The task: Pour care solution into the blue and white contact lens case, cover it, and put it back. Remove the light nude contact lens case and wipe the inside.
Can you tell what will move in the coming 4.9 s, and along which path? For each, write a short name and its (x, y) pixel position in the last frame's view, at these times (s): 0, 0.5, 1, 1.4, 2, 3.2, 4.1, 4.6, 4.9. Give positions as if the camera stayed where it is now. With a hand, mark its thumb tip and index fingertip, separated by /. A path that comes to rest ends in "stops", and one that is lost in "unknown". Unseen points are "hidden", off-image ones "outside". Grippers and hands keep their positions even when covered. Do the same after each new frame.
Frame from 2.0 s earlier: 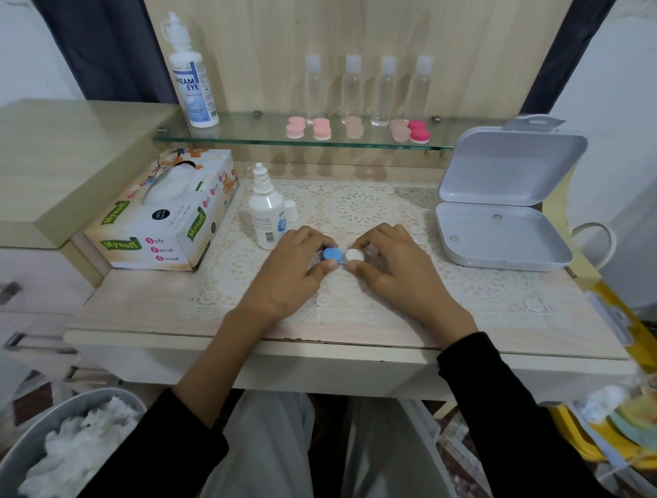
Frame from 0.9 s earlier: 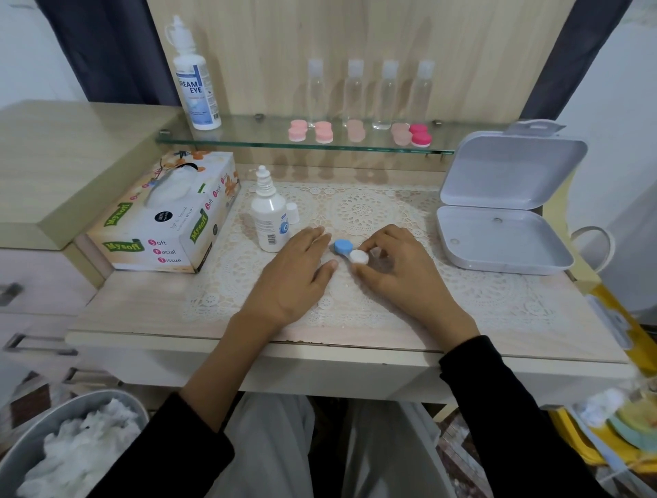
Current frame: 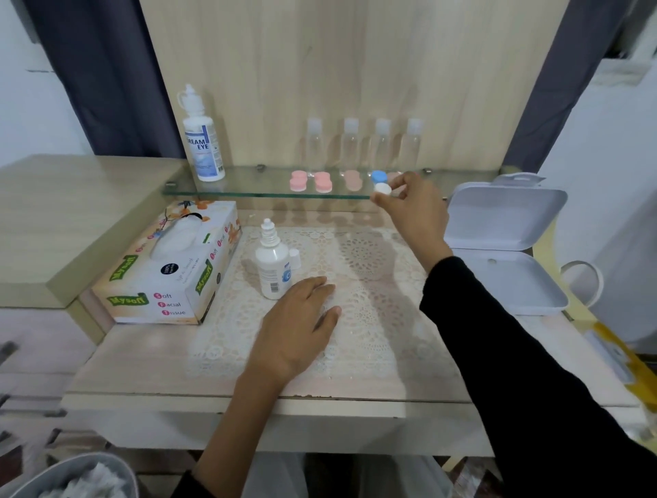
clear base of the light nude lens case: (397, 187) (396, 186) (395, 185) (398, 188) (359, 296) (352, 309) stops
light nude lens case cap: hidden hidden hidden (393, 184) (350, 290) (342, 304) stops
light nude lens case cap: hidden hidden hidden (402, 191) (369, 296) (361, 305) stops
left hand: (338, 303)/(334, 278) (339, 301)/(336, 275) (338, 302)/(334, 276) (339, 301)/(336, 276) (338, 303)/(335, 278) (350, 308)/(348, 295) (350, 313)/(350, 293) (364, 317)/(343, 301) (359, 315)/(346, 287)
right hand: (374, 190)/(386, 186) (368, 180)/(387, 175) (394, 186)/(400, 180) (400, 188)/(402, 183) (368, 299)/(361, 284) (366, 308)/(350, 293) stops

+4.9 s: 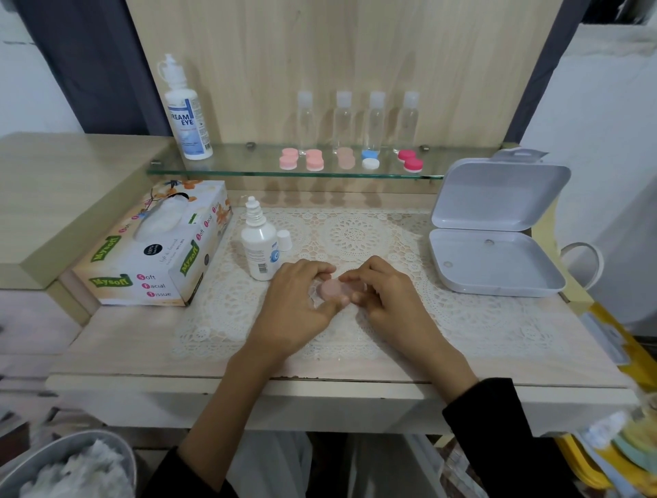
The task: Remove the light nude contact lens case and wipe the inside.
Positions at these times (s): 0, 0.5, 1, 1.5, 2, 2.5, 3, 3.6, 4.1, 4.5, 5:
light nude lens case cap: (332, 289) (333, 287) (322, 275) (327, 262) stops
left hand: (349, 297)/(337, 270) (354, 298)/(333, 273) (331, 278)/(333, 254) (317, 265)/(333, 244) (341, 294)/(336, 272) stops
right hand: (358, 292)/(341, 277) (358, 293)/(341, 277) (355, 291)/(340, 276) (356, 292)/(339, 278) (352, 292)/(339, 276) (338, 292)/(350, 281) (344, 296)/(346, 281) (352, 296)/(339, 270) (350, 289)/(347, 277) (335, 290)/(357, 276) (340, 287)/(354, 279)

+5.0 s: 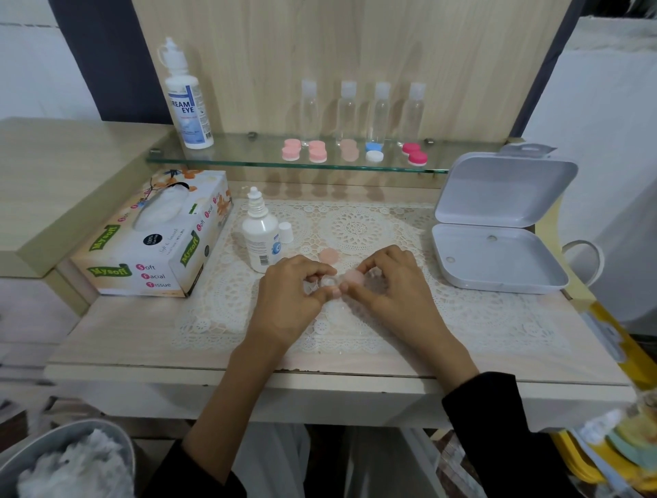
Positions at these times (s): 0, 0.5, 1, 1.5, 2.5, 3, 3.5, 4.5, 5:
clear base of the light nude lens case: (340, 282) (340, 282) (339, 282) (340, 282) (346, 277) (396, 272) (470, 243) (469, 239) (353, 281)
light nude lens case cap: (353, 278) (352, 278) (357, 270) (357, 260) stops
left hand: (343, 288)/(337, 267) (344, 290)/(338, 267) (343, 289)/(337, 267) (344, 288)/(338, 267) (339, 280)/(319, 242) (339, 279)/(325, 244) (339, 280)/(326, 247) (338, 280)/(325, 247) (339, 286)/(329, 253)
right hand: (342, 281)/(356, 273) (354, 284)/(343, 267) (352, 269)/(357, 269) (358, 258)/(356, 243) (354, 285)/(361, 270) (391, 271)/(401, 260) (469, 246)/(482, 235) (469, 242)/(483, 226) (362, 283)/(366, 268)

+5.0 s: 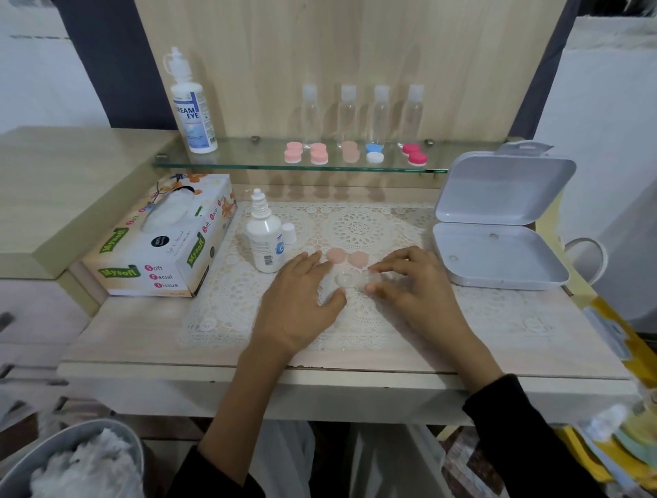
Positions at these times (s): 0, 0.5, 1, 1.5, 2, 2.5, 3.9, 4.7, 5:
white tissue: (168, 208) (168, 208) (168, 208) (173, 206) (177, 204) (182, 205) (261, 195) (321, 266) (340, 270)
left hand: (341, 285)/(331, 253) (342, 287)/(340, 264) (282, 255)/(302, 239) (188, 204)/(211, 189) (166, 215)/(170, 204) (173, 206)/(179, 209) (253, 210)/(238, 175) (323, 252)/(338, 249) (340, 271)/(349, 254)
right hand: (364, 282)/(368, 267) (360, 285)/(367, 266) (363, 289)/(367, 271) (366, 281)/(369, 267) (393, 276)/(384, 262) (393, 279)/(385, 261) (390, 280)/(383, 263) (367, 280)/(363, 264) (368, 281)/(363, 267)

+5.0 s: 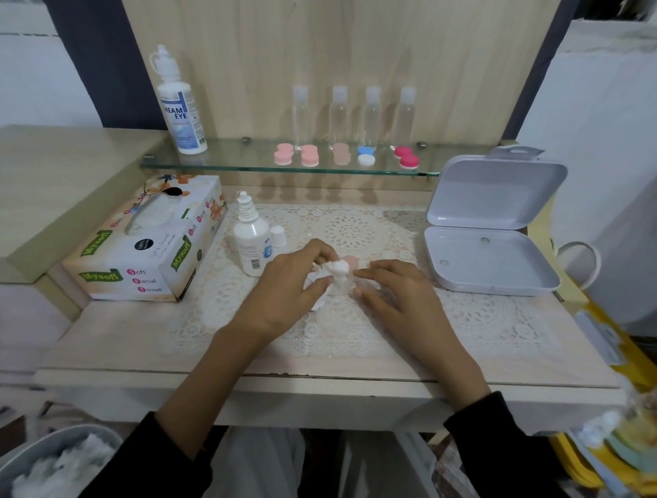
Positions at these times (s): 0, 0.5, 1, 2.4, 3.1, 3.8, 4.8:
white tissue: (328, 274) (335, 280) (340, 281) (335, 281) (338, 281) (344, 284) (352, 270)
left hand: (329, 275)/(338, 259) (348, 286)/(343, 272) (343, 284)/(340, 272) (333, 272)/(335, 264) (336, 274)/(337, 267) (345, 273)/(360, 241) (347, 269)/(349, 255)
right hand: (357, 286)/(353, 271) (358, 285)/(353, 273) (357, 285)/(352, 275) (356, 286)/(355, 276) (355, 287)/(354, 276) (355, 286)/(353, 276) (361, 273)/(356, 259)

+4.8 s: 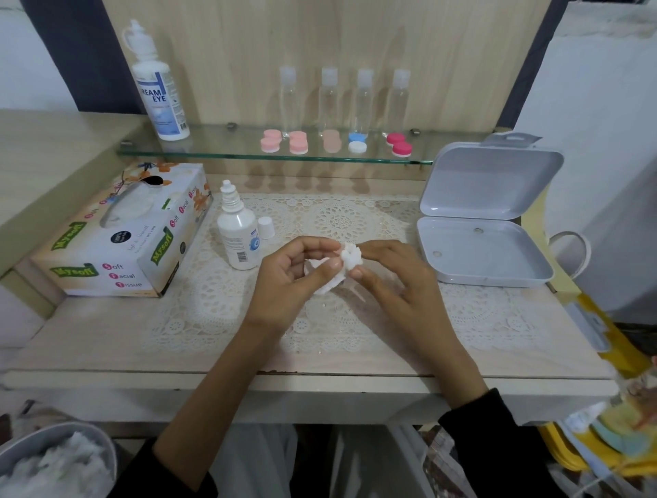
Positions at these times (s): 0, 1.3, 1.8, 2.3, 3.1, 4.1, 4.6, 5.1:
clear base of the light nude lens case: (345, 273) (332, 279) (332, 279) (331, 279) (333, 279) (332, 279) (331, 280) (336, 274)
white tissue: (342, 263) (359, 281) (363, 278) (341, 271) hidden (379, 281) (361, 285) (369, 271)
left hand: (338, 262)/(339, 247) (334, 284)/(328, 263) (334, 288)/(330, 264) (334, 288)/(330, 265) (335, 287)/(330, 261) (335, 287)/(330, 264) (333, 285)/(329, 263) (330, 268)/(327, 270)
right hand: (352, 265)/(347, 252) (349, 283)/(347, 277) (345, 284)/(347, 279) (349, 276)/(342, 265) (376, 266)/(365, 264) (367, 279)/(367, 283) (348, 284)/(346, 283) (352, 272)/(351, 267)

